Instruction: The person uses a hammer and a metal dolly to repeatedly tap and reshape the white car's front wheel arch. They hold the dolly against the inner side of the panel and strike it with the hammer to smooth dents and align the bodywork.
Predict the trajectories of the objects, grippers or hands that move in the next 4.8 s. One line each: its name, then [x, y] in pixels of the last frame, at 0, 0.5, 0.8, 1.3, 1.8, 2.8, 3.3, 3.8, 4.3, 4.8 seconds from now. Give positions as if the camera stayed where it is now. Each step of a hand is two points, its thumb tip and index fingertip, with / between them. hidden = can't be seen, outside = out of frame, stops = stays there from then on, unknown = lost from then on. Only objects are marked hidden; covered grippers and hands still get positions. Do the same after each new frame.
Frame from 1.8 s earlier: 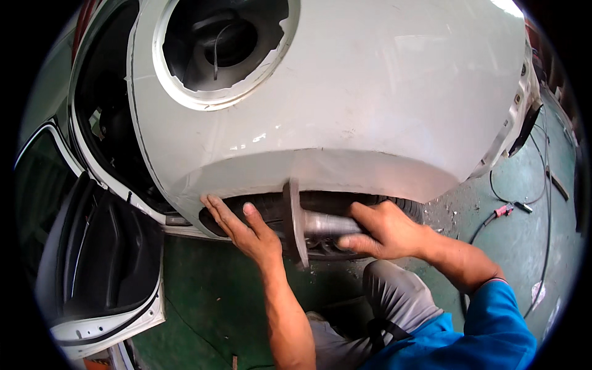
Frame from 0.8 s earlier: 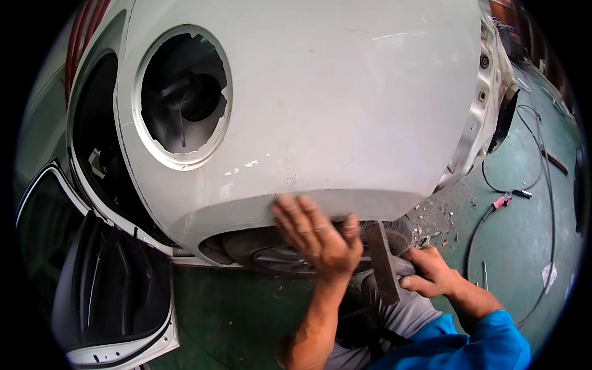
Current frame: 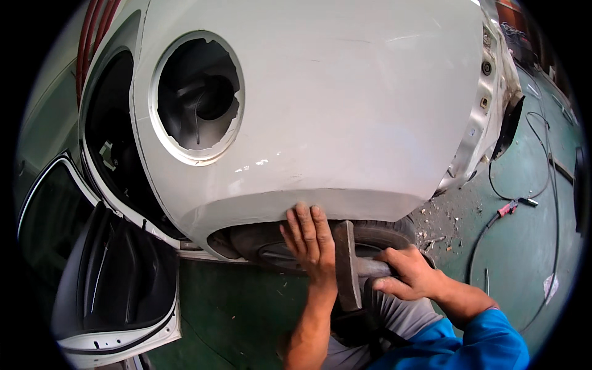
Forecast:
metal body hammer: [357, 266] [344, 258] [411, 238] [454, 203] [391, 217] [373, 203] [421, 208] [390, 196] [328, 209] [354, 224]
left hand: [344, 227]/[314, 206] [321, 231]/[283, 213] [337, 189]/[274, 159] [323, 190]/[275, 161] [377, 221]/[359, 195] [379, 221]/[365, 195] [370, 224]/[353, 195] [372, 225]/[349, 196] [372, 229]/[347, 205] [356, 225]/[322, 199]
right hand: [373, 289]/[379, 267] [361, 281]/[366, 254] [404, 270]/[403, 250] [444, 249]/[424, 219] [381, 241]/[382, 202] [374, 228]/[370, 196] [410, 233]/[409, 203] [404, 230]/[407, 201] [361, 239]/[369, 210] [385, 251]/[391, 221]

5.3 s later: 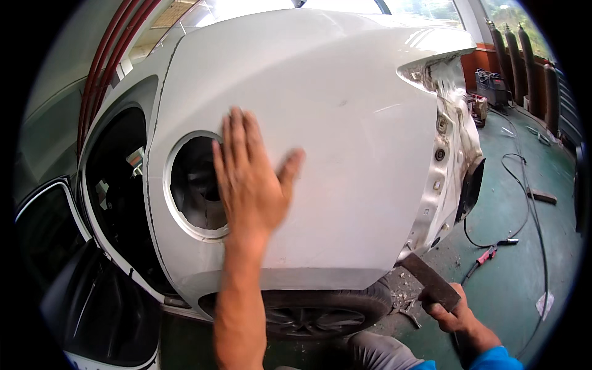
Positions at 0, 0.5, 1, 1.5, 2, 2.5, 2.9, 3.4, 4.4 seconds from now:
metal body hammer: [432, 284] [447, 265] [440, 277] [436, 280] [362, 285] [315, 274] [399, 282] [392, 283] [357, 309]
left hand: [299, 150]/[248, 112] [401, 187]/[364, 129] [311, 226]/[253, 193] [338, 270]/[308, 243] [345, 291]/[317, 270] [347, 290]/[333, 274] [228, 267]/[193, 255] [315, 250]/[263, 225] [299, 288]/[267, 273]
right hand: [425, 310]/[426, 301] [446, 290]/[431, 289] [438, 300]/[424, 299] [430, 306]/[416, 299] [367, 307]/[361, 294] [326, 300]/[335, 280] [394, 304]/[393, 299] [391, 312]/[380, 299] [352, 333]/[357, 318]

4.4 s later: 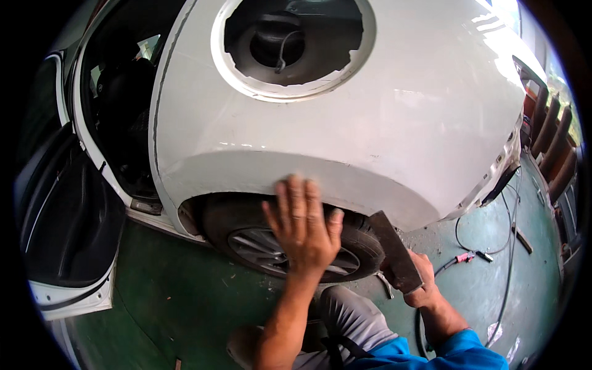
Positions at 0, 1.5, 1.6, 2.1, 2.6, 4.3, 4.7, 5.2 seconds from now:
metal body hammer: [396, 254] [297, 228] [299, 246] [339, 236] [259, 220] [189, 214] [178, 209] [202, 207]
left hand: [338, 211]/[307, 180] [267, 201]/[227, 186] [266, 200]/[227, 185] [263, 199]/[223, 185] [240, 198]/[200, 188] [232, 195]/[198, 192] [225, 202]/[198, 194] [221, 196]/[181, 188]
right hand: [392, 282]/[387, 266] [315, 253]/[331, 240] [316, 271]/[330, 250] [339, 258]/[351, 243] [275, 250]/[298, 237] [208, 237]/[226, 218] [199, 232]/[219, 221] [220, 234]/[241, 222]

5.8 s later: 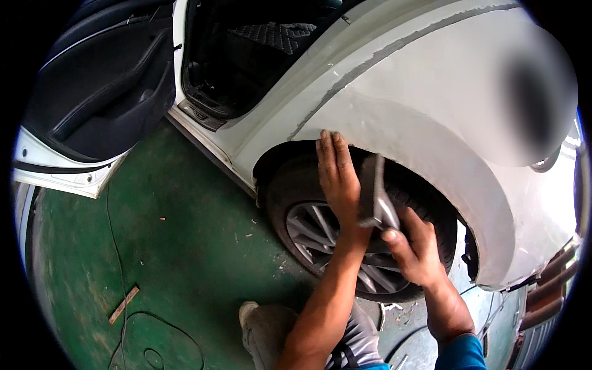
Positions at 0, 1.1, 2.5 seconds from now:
metal body hammer: [377, 199] [292, 195] [295, 169]
left hand: [370, 164]/[344, 135] [289, 133]/[306, 126] [290, 137]/[298, 127]
right hand: [381, 233]/[392, 226] [322, 232]/[336, 203] [316, 204]/[327, 183]

